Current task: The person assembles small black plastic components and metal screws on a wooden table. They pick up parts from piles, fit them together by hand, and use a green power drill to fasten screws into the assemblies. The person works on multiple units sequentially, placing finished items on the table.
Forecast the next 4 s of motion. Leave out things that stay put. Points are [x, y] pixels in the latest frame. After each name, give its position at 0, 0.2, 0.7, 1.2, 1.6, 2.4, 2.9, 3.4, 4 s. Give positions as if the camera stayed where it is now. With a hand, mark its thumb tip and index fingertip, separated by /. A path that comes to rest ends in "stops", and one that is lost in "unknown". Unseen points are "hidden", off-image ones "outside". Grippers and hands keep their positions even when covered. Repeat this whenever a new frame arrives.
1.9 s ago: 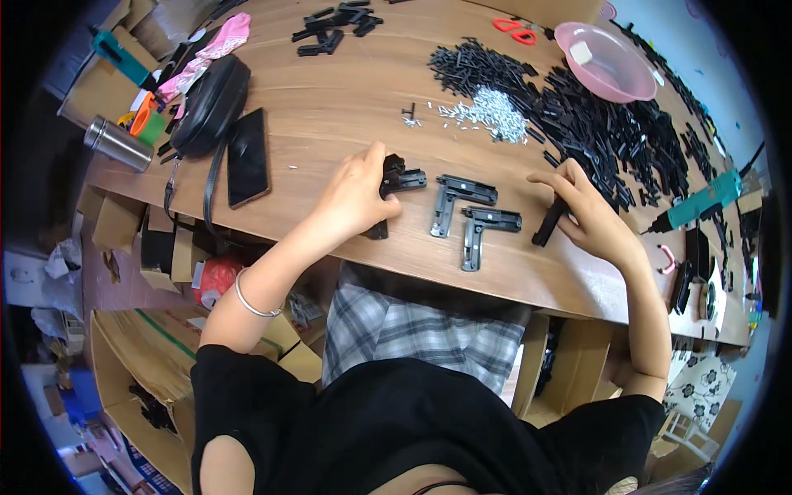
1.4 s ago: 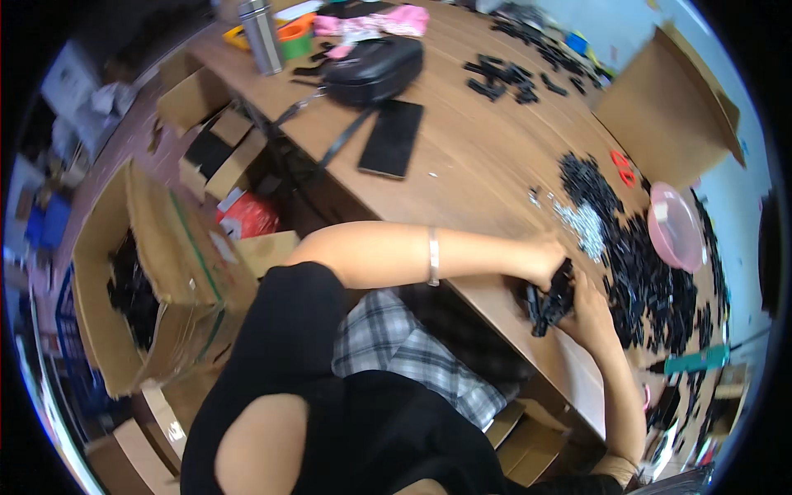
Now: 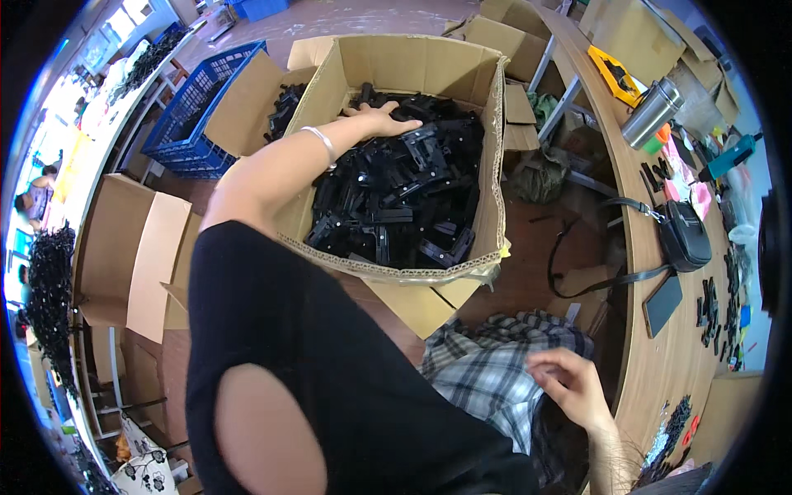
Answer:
black L-shaped plastic shell: hidden hidden hidden hidden [692, 289] [638, 467] [641, 467] [644, 468] [637, 458]
small black plastic insert: hidden hidden hidden hidden hidden outside [640, 466] [639, 470] hidden
left hand: [416, 127]/[389, 105] [449, 187]/[425, 149] [521, 223]/[505, 207] [689, 309]/[697, 312] [691, 295]/[694, 287] [641, 467]/[640, 464] [633, 463]/[639, 465] [637, 471]/[644, 469] [636, 472]/[647, 462]
right hand: [537, 375]/[530, 358] [539, 381]/[534, 364] [544, 469]/[536, 459] outside outside outside [637, 476]/[644, 474] [635, 478]/[641, 481] [635, 474]/[647, 471]

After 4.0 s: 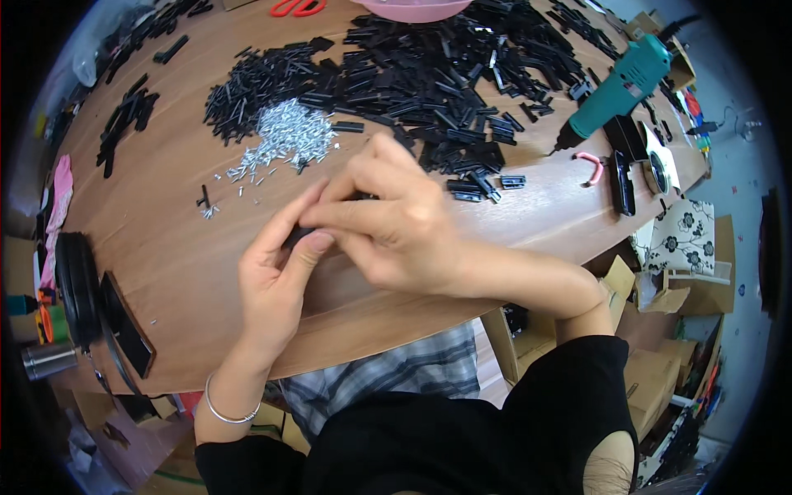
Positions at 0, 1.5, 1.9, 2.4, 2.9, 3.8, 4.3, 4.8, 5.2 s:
black L-shaped plastic shell: [303, 233] [240, 299] stops
black L-shaped plastic shell: hidden [124, 101] [363, 201] [329, 215] [370, 213] [341, 217] [334, 229] [365, 245] [364, 249]
small black plastic insert: hidden [468, 58] [359, 156] [332, 219] [348, 214] [338, 226] hidden hidden hidden
left hand: [326, 237]/[311, 179] [149, 105]/[133, 86] [332, 200]/[329, 165] [345, 236]/[333, 184] [354, 227]/[358, 193] [337, 238]/[333, 196] [357, 238]/[340, 179] [343, 241]/[326, 233] [137, 140]/[131, 131]
right hand: [333, 230]/[310, 213] [477, 62]/[478, 55] [384, 156]/[376, 140] [360, 213]/[360, 206] [376, 202]/[371, 195] [363, 220]/[362, 218] [357, 223]/[337, 214] [514, 75]/[512, 67] [533, 99]/[536, 98]

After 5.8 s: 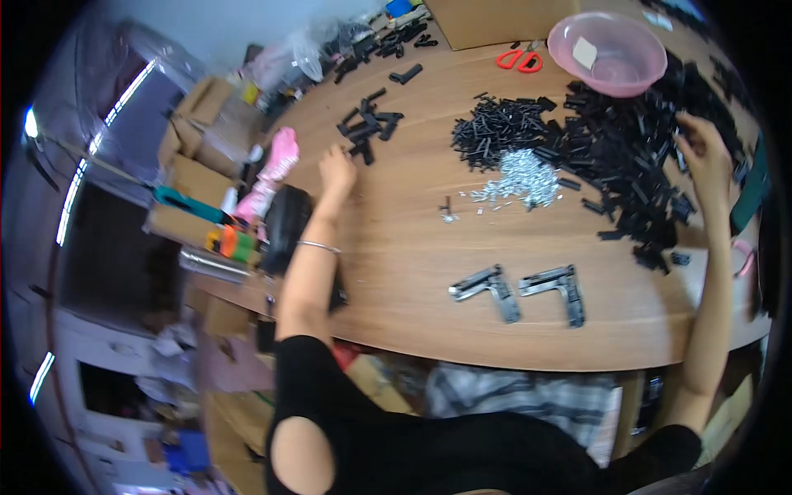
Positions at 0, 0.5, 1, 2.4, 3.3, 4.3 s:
black L-shaped plastic shell: [359, 150] [388, 143] [564, 236] [522, 236] [412, 266] [412, 266]
black L-shaped plastic shell: hidden hidden hidden hidden [388, 119] [559, 253]
small black plastic insert: hidden [627, 150] [575, 232] hidden hidden hidden
small black plastic insert: hidden hidden hidden hidden [705, 154] [559, 250]
left hand: [352, 154]/[343, 145] [378, 158]/[378, 152] [556, 244]/[566, 217] [519, 231]/[521, 215] [400, 123]/[392, 108] [555, 261]/[563, 236]
right hand: [683, 135]/[681, 117] [635, 157]/[633, 147] [588, 238]/[584, 225] [582, 225]/[575, 184] [715, 161]/[712, 156] [571, 252]/[565, 240]

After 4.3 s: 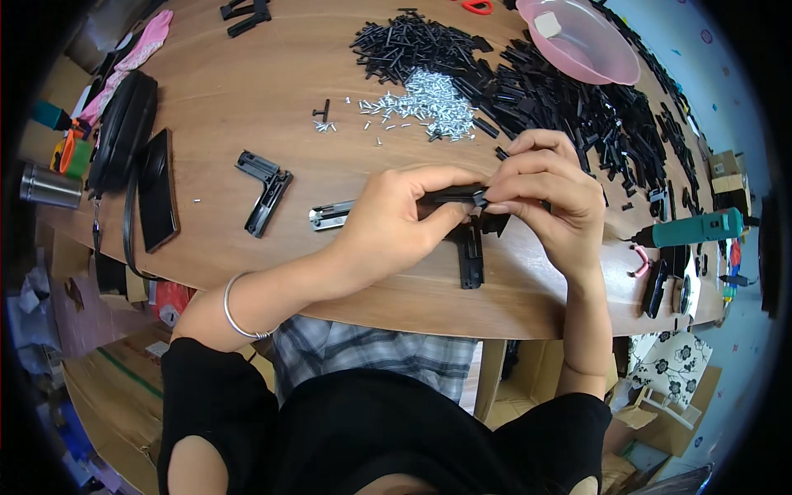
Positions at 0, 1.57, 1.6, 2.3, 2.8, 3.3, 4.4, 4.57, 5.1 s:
black L-shaped plastic shell: [470, 200] [359, 139] [298, 130] [218, 179] stops
black L-shaped plastic shell: hidden hidden hidden [254, 11] [391, 45] [481, 154] [477, 169] [478, 171] [486, 197]
small black plastic insert: hidden hidden hidden hidden hidden hidden hidden [594, 157] [557, 168]
left hand: [465, 210]/[478, 182] [356, 159]/[353, 141] [290, 142]/[286, 129] [247, 28]/[257, 10] [376, 68]/[383, 62] [455, 147]/[456, 146] [450, 165]/[449, 149] [458, 177]/[453, 152] [461, 197]/[468, 167]
right hand: [493, 205]/[494, 189] [496, 193]/[499, 145] [501, 191]/[503, 144] [539, 145]/[537, 133] [621, 166]/[621, 157] [605, 159]/[614, 151] [594, 164]/[605, 155] [595, 166]/[606, 159] [581, 138]/[579, 123]

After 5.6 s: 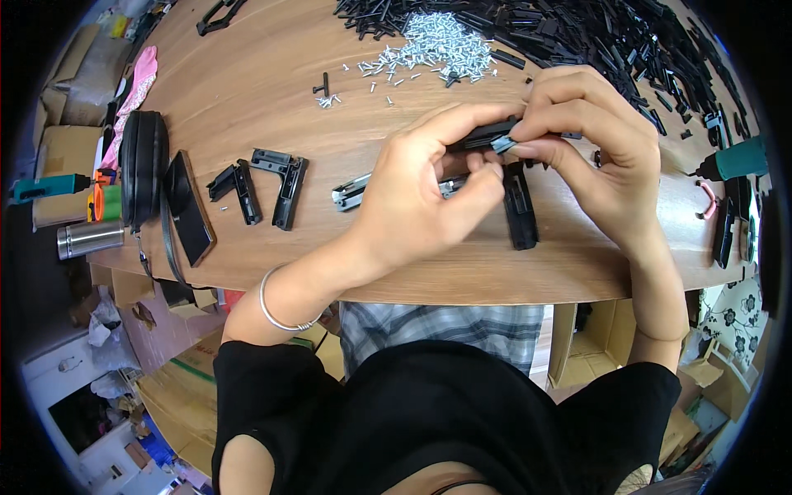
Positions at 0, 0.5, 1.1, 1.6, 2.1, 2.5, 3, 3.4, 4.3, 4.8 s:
black L-shaped plastic shell: [353, 192] [353, 192] [353, 192] [353, 192] [353, 192] [353, 192] [353, 192] [353, 192] [353, 192] [314, 219]
black L-shaped plastic shell: [489, 136] [492, 125] [486, 130] [447, 372] [353, 284] [388, 305] [415, 350] [479, 396] [476, 255] [476, 255]
black T-shaped plastic pin: [324, 84] [324, 84] [324, 84] [328, 114] [335, 159] [387, 327] hidden hidden hidden hidden
left hand: [514, 168]/[515, 117] [507, 143]/[499, 95] [508, 146]/[509, 96] [420, 377]/[429, 351] [332, 310]/[332, 270] [388, 335]/[388, 285] [413, 365]/[398, 329] [465, 406]/[463, 372] [375, 193]/[385, 146] [316, 240]/[317, 193]
right hand: [531, 148]/[530, 128] [531, 127]/[528, 115] [523, 140]/[505, 109] [354, 83]/[329, 82] [356, 164]/[354, 148] [407, 323]/[398, 313] [420, 374]/[434, 340] [450, 370]/[446, 354] [586, 53]/[575, 43] [410, 19]/[402, 12]

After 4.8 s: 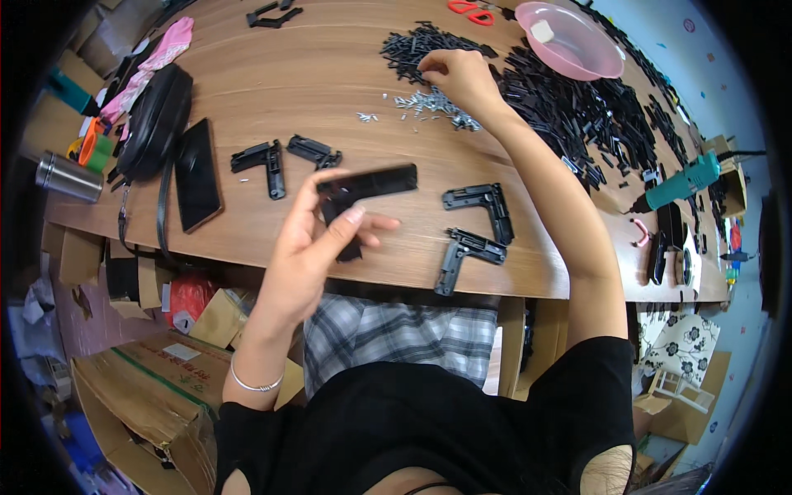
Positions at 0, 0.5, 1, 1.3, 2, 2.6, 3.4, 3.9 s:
black L-shaped plastic shell: [359, 193] [354, 237] [373, 252] [388, 266] [451, 337] [407, 218] [392, 227] [392, 227]
black L-shaped plastic shell: [317, 153] [317, 153] [317, 153] [317, 153] [317, 153] [317, 153] [335, 182] [408, 261]
black T-shaped plastic pin: hidden [431, 63] [389, 227] [403, 274] hidden hidden hidden hidden
black T-shaped plastic pin: hidden hidden hidden hidden hidden hidden [443, 69] [424, 262]
left hand: [358, 209]/[360, 176] [352, 246]/[363, 224] [375, 263]/[369, 232] [403, 282]/[393, 242] [452, 352]/[428, 295] [391, 215]/[382, 194] [333, 197]/[325, 163] [420, 280]/[412, 240]
right hand: [433, 75]/[428, 67] [437, 72]/[432, 60] [411, 231]/[400, 215] [429, 277]/[420, 258] [455, 325]/[441, 310] [492, 106]/[486, 95] [451, 79]/[441, 76] [438, 266]/[434, 247]

